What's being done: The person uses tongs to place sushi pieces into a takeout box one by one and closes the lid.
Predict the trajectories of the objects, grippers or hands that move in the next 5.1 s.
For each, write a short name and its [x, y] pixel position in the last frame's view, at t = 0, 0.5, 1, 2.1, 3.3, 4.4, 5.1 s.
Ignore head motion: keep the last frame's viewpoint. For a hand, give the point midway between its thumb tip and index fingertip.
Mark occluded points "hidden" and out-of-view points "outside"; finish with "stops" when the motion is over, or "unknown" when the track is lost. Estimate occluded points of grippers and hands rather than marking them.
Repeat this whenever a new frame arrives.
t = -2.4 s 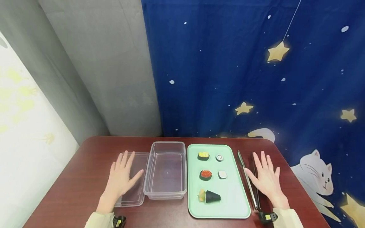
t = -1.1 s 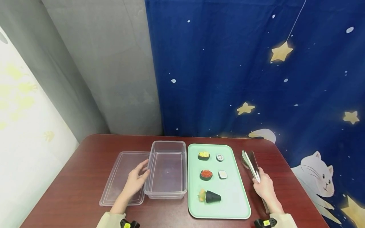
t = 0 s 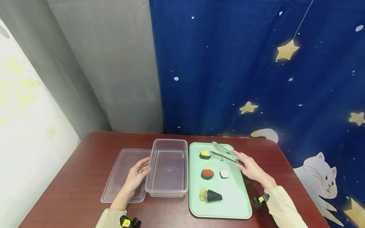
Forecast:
metal tongs: [236, 158] [228, 156] [227, 157] [223, 147] [186, 146] [181, 149] [196, 148]
yellow corn sushi: [205, 155] [205, 155] [205, 154] [199, 144] [166, 148] [162, 155] [163, 156]
right hand: [231, 159] [224, 157] [223, 157] [218, 147] [181, 146] [175, 148] [191, 149]

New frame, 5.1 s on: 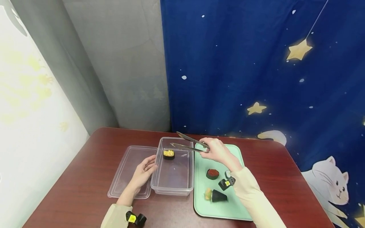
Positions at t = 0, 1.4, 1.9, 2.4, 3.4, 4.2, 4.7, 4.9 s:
metal tongs: [202, 147] [239, 174] [237, 173] [238, 171] [206, 160] [192, 162] stops
small round maki roll: [228, 158] [228, 158] [229, 157] [228, 153] [193, 140] [183, 149] [182, 153] [181, 154]
right hand: [197, 149] [235, 173] [234, 174] [234, 171] [201, 157] [186, 162] [185, 165] [185, 165]

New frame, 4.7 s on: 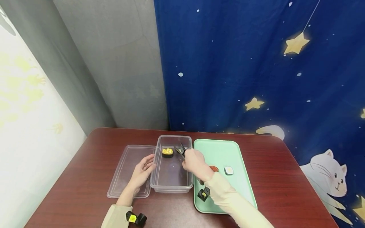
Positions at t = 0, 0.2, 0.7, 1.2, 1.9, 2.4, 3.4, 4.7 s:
metal tongs: [189, 160] [188, 160] [190, 158] [210, 159] [235, 172] [237, 173] [236, 161] [194, 156]
red roe sushi: [214, 169] [214, 169] [214, 169] [214, 169] [213, 169] [213, 169] [213, 153] [172, 155]
right hand: [184, 162] [184, 163] [185, 159] [205, 157] [230, 172] [232, 174] [232, 161] [189, 156]

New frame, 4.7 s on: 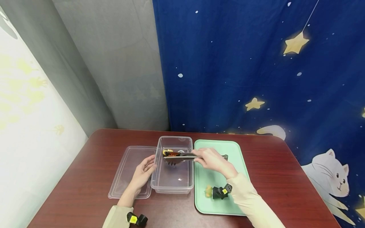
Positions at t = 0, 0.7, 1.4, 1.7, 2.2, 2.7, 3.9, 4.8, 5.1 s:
metal tongs: [194, 156] [189, 158] [186, 159] [186, 159] [186, 159] [192, 155] [249, 173] [249, 187] [249, 188]
red roe sushi: [173, 156] [169, 160] [168, 162] [168, 162] [168, 165] stops
right hand: [189, 157] [183, 159] [182, 161] [181, 161] [181, 162] [187, 154] [243, 173] [246, 187] [245, 188]

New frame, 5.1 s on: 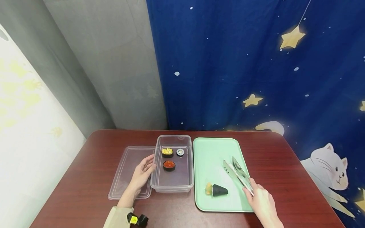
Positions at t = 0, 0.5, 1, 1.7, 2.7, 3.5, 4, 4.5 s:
metal tongs: [248, 184] [249, 184] [249, 179] [229, 168] [207, 155] [201, 156] [198, 156] [195, 156]
square white sushi roll: [231, 168] [231, 166] [230, 160] [209, 151] [183, 150] [179, 161] [180, 163] [178, 164]
right hand: [244, 185] [245, 184] [245, 179] [224, 168] [200, 156] [195, 160] stops

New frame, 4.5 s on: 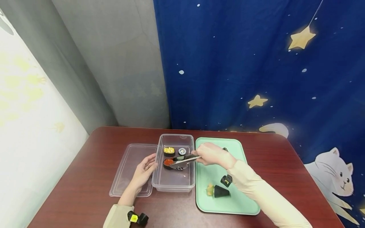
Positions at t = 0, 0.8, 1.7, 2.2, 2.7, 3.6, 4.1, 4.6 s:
metal tongs: [197, 156] [198, 156] [197, 156] [209, 155] [222, 159] [246, 180] [250, 194] [250, 197]
right hand: [195, 160] [196, 159] [195, 158] [200, 158] [216, 160] [240, 181] [243, 195] [243, 198]

